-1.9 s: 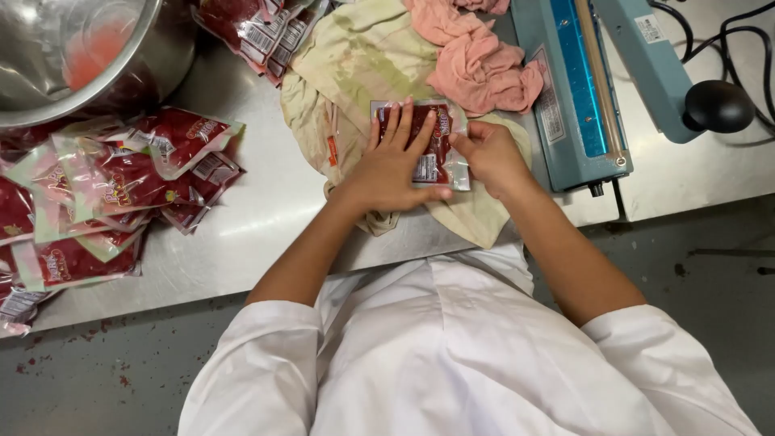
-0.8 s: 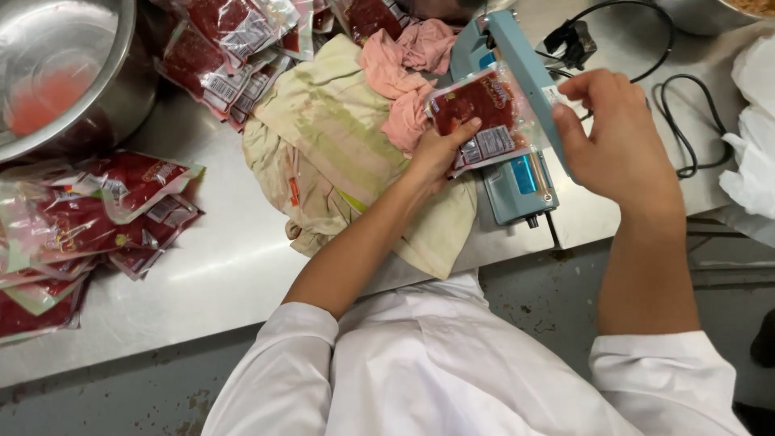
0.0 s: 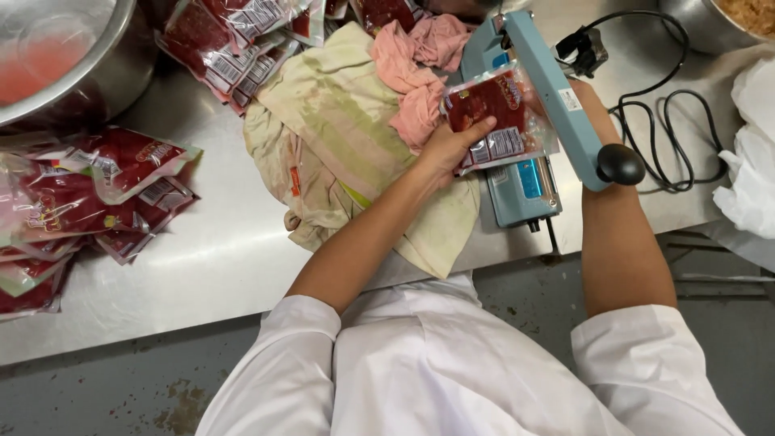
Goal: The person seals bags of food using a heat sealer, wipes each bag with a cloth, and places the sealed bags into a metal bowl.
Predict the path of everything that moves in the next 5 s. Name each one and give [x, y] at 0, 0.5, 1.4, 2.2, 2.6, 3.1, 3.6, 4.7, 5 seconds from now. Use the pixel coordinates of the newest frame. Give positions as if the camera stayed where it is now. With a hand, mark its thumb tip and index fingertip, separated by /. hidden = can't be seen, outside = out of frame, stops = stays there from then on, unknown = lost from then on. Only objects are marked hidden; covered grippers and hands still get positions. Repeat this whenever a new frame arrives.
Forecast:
red food pouch: [496, 119] [493, 118] [488, 117] [488, 118] [488, 116] [448, 132] [361, 179] [340, 166] [242, 103]
left hand: [503, 119]/[489, 119] [488, 115]/[489, 115] [485, 115]/[484, 117] [476, 107]/[480, 114] [485, 108]/[487, 112] [426, 131]/[431, 116] [349, 178]/[350, 171] [389, 227]/[350, 151] [222, 150]/[202, 95]
right hand: [527, 92]/[537, 98] [574, 70]/[572, 79] [570, 162]/[573, 142] [573, 164]/[571, 144] [571, 156]/[571, 138] [537, 124]/[571, 81] [397, 155]/[400, 171] [375, 156]/[396, 159] [377, 144]/[365, 151]

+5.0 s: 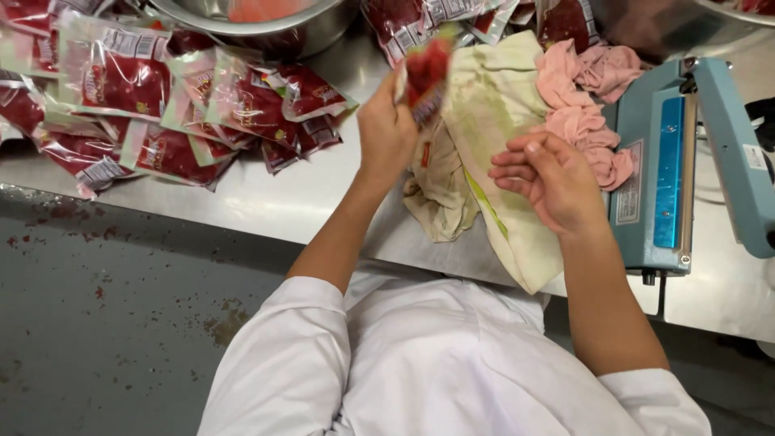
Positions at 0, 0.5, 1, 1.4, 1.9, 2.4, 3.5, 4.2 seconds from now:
red food pouch: [426, 75] [400, 57] stops
red food pouch: hidden hidden hidden hidden hidden outside [535, 177] [533, 178]
pink cloth: [581, 121] [581, 121] [604, 109] [574, 108] stops
left hand: [396, 107]/[401, 58] [484, 93]/[470, 42] [586, 134]/[598, 139] [682, 100]/[672, 95] outside outside [543, 176]/[536, 162] [519, 209]/[513, 184]
right hand: [529, 144]/[513, 148] [536, 195]/[528, 192] [533, 209]/[523, 205] [539, 215]/[528, 208] [544, 221]/[533, 209] [543, 221]/[533, 212] [529, 190]/[548, 168] [529, 204]/[539, 194]

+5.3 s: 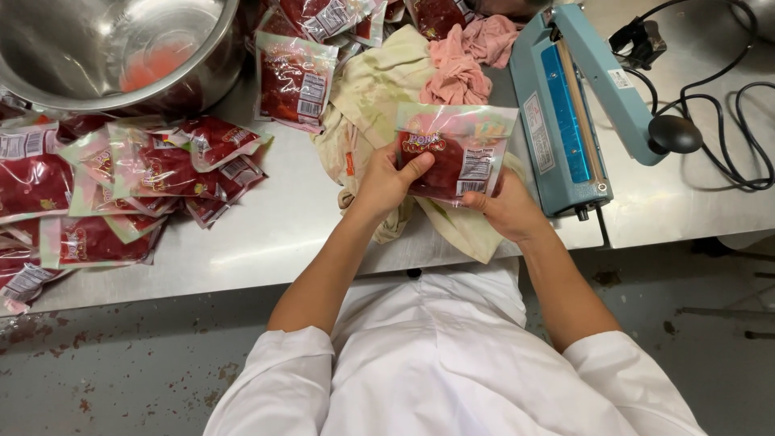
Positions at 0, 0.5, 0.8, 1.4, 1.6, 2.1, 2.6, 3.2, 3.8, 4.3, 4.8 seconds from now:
red food pouch: [453, 153] [458, 153] [456, 156] [474, 167] [466, 174] [458, 158] [454, 160] [456, 161] [452, 163] [450, 159] [445, 161]
left hand: [436, 155]/[431, 152] [443, 154]/[437, 150] [441, 158]/[436, 154] [455, 174]/[450, 161] [434, 154]/[435, 162] [439, 175]/[431, 158] [443, 171]/[435, 155] [444, 166]/[438, 158] [412, 141]/[420, 143] [400, 136]/[410, 148] [397, 142]/[388, 167]
right hand: [448, 194]/[452, 161] [454, 180]/[458, 171] [455, 180]/[454, 156] [465, 177]/[475, 154] [462, 199]/[468, 170] [456, 182]/[462, 158] [453, 182]/[468, 156] [463, 190]/[470, 165] [478, 161]/[479, 154] [494, 143]/[483, 142] [500, 93]/[483, 90]

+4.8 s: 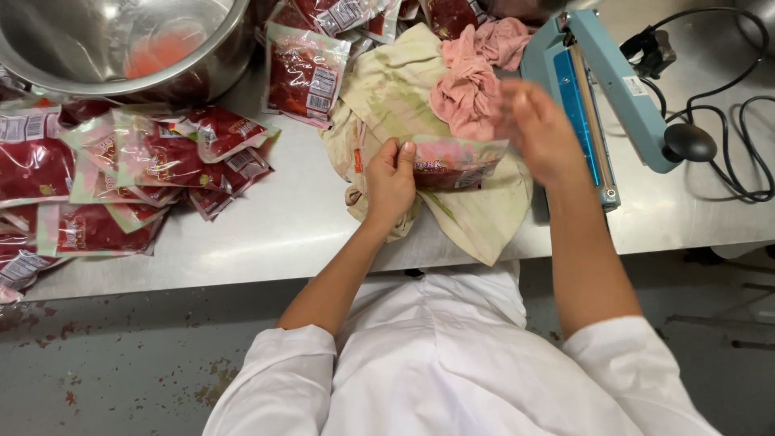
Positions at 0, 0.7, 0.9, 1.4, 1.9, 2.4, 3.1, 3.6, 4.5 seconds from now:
red food pouch: [457, 163] [452, 157] [454, 161] [450, 155] [422, 146] [423, 150] [424, 156] [434, 148] [468, 1]
pink cloth: [466, 87] [471, 76] [461, 105] [488, 80] [484, 120] [444, 193] [466, 187] [496, 158] [511, 73]
left hand: [409, 142]/[398, 167] [408, 138]/[414, 132] [410, 142]/[415, 142] [407, 131]/[411, 138] [388, 126]/[393, 129] [388, 138]/[397, 149] [393, 144]/[403, 152] [392, 142]/[397, 149] [540, 133]/[540, 115]
right hand: [515, 97]/[497, 94] [511, 3]/[523, 29] [508, 83]/[512, 74] [541, 45]/[529, 35] [494, 47]/[486, 26] [421, 155]/[404, 138] [478, 136]/[478, 133] [545, 102]/[517, 104] outside/[475, 8]

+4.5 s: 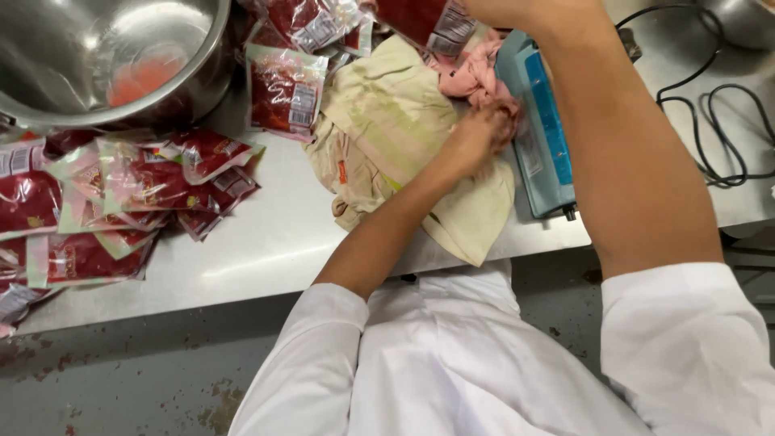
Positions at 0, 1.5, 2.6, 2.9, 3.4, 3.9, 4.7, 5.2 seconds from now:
red food pouch: [424, 21] [527, 221] [523, 118] [519, 124] stops
pink cloth: [478, 82] [402, 112] stops
blue heat sealer with lever arm: [545, 124] [545, 124] [545, 124] [560, 107] [551, 114] stops
left hand: [511, 136]/[510, 119] [508, 218]/[505, 201] [516, 114]/[508, 105] [518, 116]/[508, 103] [522, 117]/[505, 105] [510, 113]/[500, 115] [497, 111]/[502, 118] [496, 108]/[504, 117]
right hand: [444, 11]/[432, 26] [573, 216]/[572, 226] [644, 36]/[631, 43] [621, 127]/[616, 110] [594, 165]/[594, 146] [590, 168]/[590, 158] stops

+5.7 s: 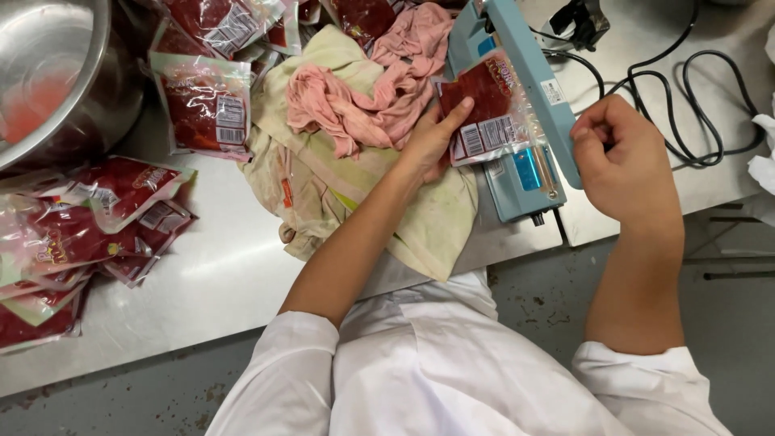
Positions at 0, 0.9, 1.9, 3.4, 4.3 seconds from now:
red food pouch: [487, 110] [482, 112] [491, 106] [381, 192] [373, 188]
left hand: [469, 101]/[470, 97] [466, 99]/[472, 102] [482, 89]/[476, 89] [380, 197]/[345, 166] [381, 193]/[378, 150]
right hand: [590, 135]/[579, 139] [571, 163]/[566, 158] [595, 104]/[592, 100] [429, 208]/[429, 199] [400, 177]/[399, 184]

